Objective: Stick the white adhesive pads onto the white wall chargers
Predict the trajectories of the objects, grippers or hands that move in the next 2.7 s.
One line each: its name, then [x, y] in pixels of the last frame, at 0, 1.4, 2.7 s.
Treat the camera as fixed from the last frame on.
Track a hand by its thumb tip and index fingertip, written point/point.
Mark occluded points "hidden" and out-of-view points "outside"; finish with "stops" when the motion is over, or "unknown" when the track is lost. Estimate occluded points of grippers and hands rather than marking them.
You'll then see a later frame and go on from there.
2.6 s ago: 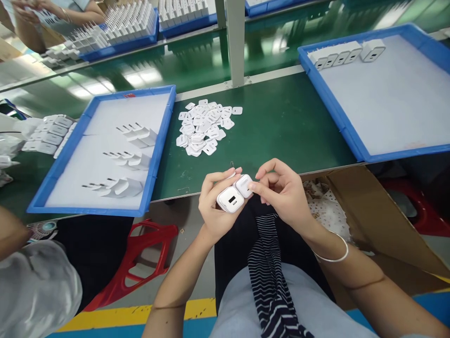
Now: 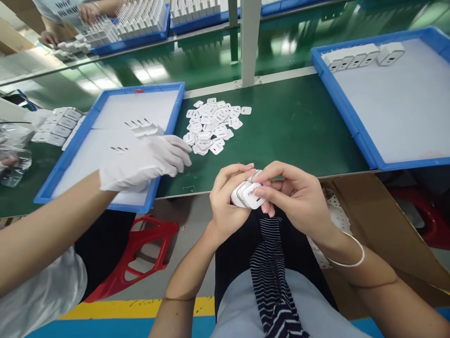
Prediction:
right hand: [252, 192]/[257, 186] [252, 195]/[258, 188] [250, 197]/[263, 194]

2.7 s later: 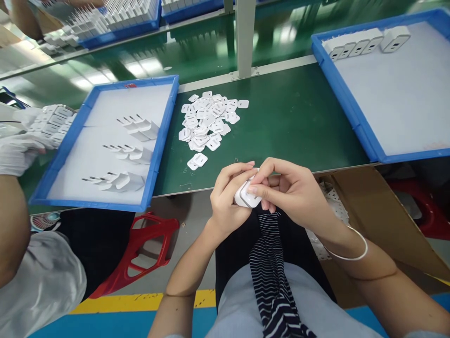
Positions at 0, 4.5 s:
pair of white wall chargers: [247, 193] [413, 4]
left hand: [257, 185]/[260, 174] [235, 170]/[243, 162]
right hand: [246, 194]/[260, 190] [397, 15]/outside

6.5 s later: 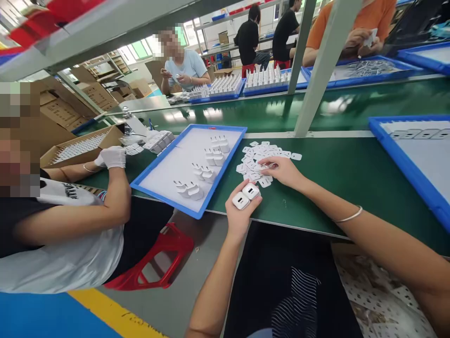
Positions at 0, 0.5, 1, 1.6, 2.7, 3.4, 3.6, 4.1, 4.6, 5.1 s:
pair of white wall chargers: [245, 196] [239, 195] [242, 194] [245, 188] [255, 195] [257, 198] [258, 199] [258, 200] [256, 201] [252, 199]
white adhesive pad: hidden hidden hidden [258, 175] [261, 190] [263, 193] [264, 194] [265, 195] [262, 196] [259, 195]
left hand: [261, 198]/[248, 182] [257, 198]/[248, 184] [258, 199]/[248, 182] [260, 194]/[252, 177] [272, 201]/[263, 183] [274, 204]/[265, 185] [275, 204]/[265, 185] [275, 204]/[266, 186] [273, 206]/[265, 188] [273, 208]/[265, 189]
right hand: [259, 172]/[256, 166] [262, 174]/[256, 166] [265, 173]/[257, 164] [259, 179]/[250, 172] [266, 188]/[273, 198] [266, 192]/[274, 201] [266, 192]/[276, 202] [266, 194]/[278, 203] [266, 194]/[278, 202] [263, 197]/[275, 206]

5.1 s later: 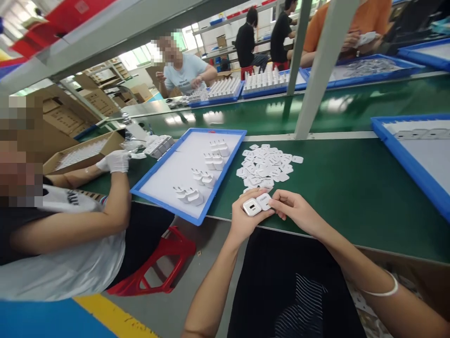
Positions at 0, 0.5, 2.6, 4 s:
pair of white wall chargers: [258, 205] [266, 209] [277, 202] [321, 217]
white adhesive pad: [265, 201] [275, 204] [287, 200] hidden
white adhesive pad: hidden hidden outside [324, 220]
left hand: [280, 214]/[271, 195] [285, 216]/[276, 194] [301, 220]/[291, 192] [339, 223]/[345, 207]
right hand: [269, 203]/[282, 212] [272, 210]/[282, 215] outside [331, 220]/[342, 234]

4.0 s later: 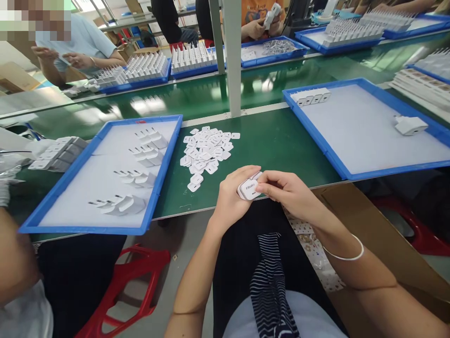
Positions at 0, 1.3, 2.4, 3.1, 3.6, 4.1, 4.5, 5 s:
white adhesive pad: hidden hidden [256, 179] [250, 178] [251, 175] stops
white adhesive pad: [250, 189] [255, 188] [242, 192] stops
left hand: [263, 187]/[264, 172] [261, 184]/[267, 173] [263, 185]/[259, 168] [247, 183]/[251, 167] [250, 181]/[249, 166] [256, 179]/[244, 163] stops
right hand: [255, 186]/[264, 195] [257, 186]/[269, 193] [256, 177]/[256, 166] [241, 186]/[245, 169] [243, 183]/[248, 168] [253, 182]/[250, 158] [251, 180]/[249, 159] [240, 184]/[245, 166]

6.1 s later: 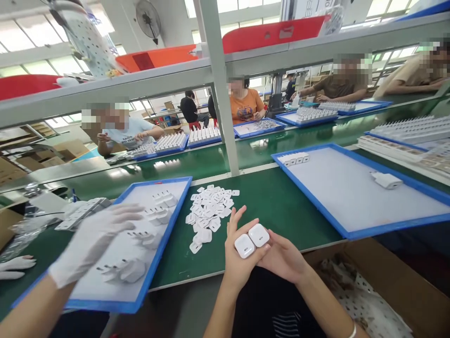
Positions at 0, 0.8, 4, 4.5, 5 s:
pair of white wall chargers: [252, 240] [241, 208] [373, 176] [373, 176] [374, 172]
left hand: [268, 244]/[259, 222] [238, 252]/[228, 230] unknown
right hand: [264, 229]/[250, 228] [234, 208]/[233, 202] unknown

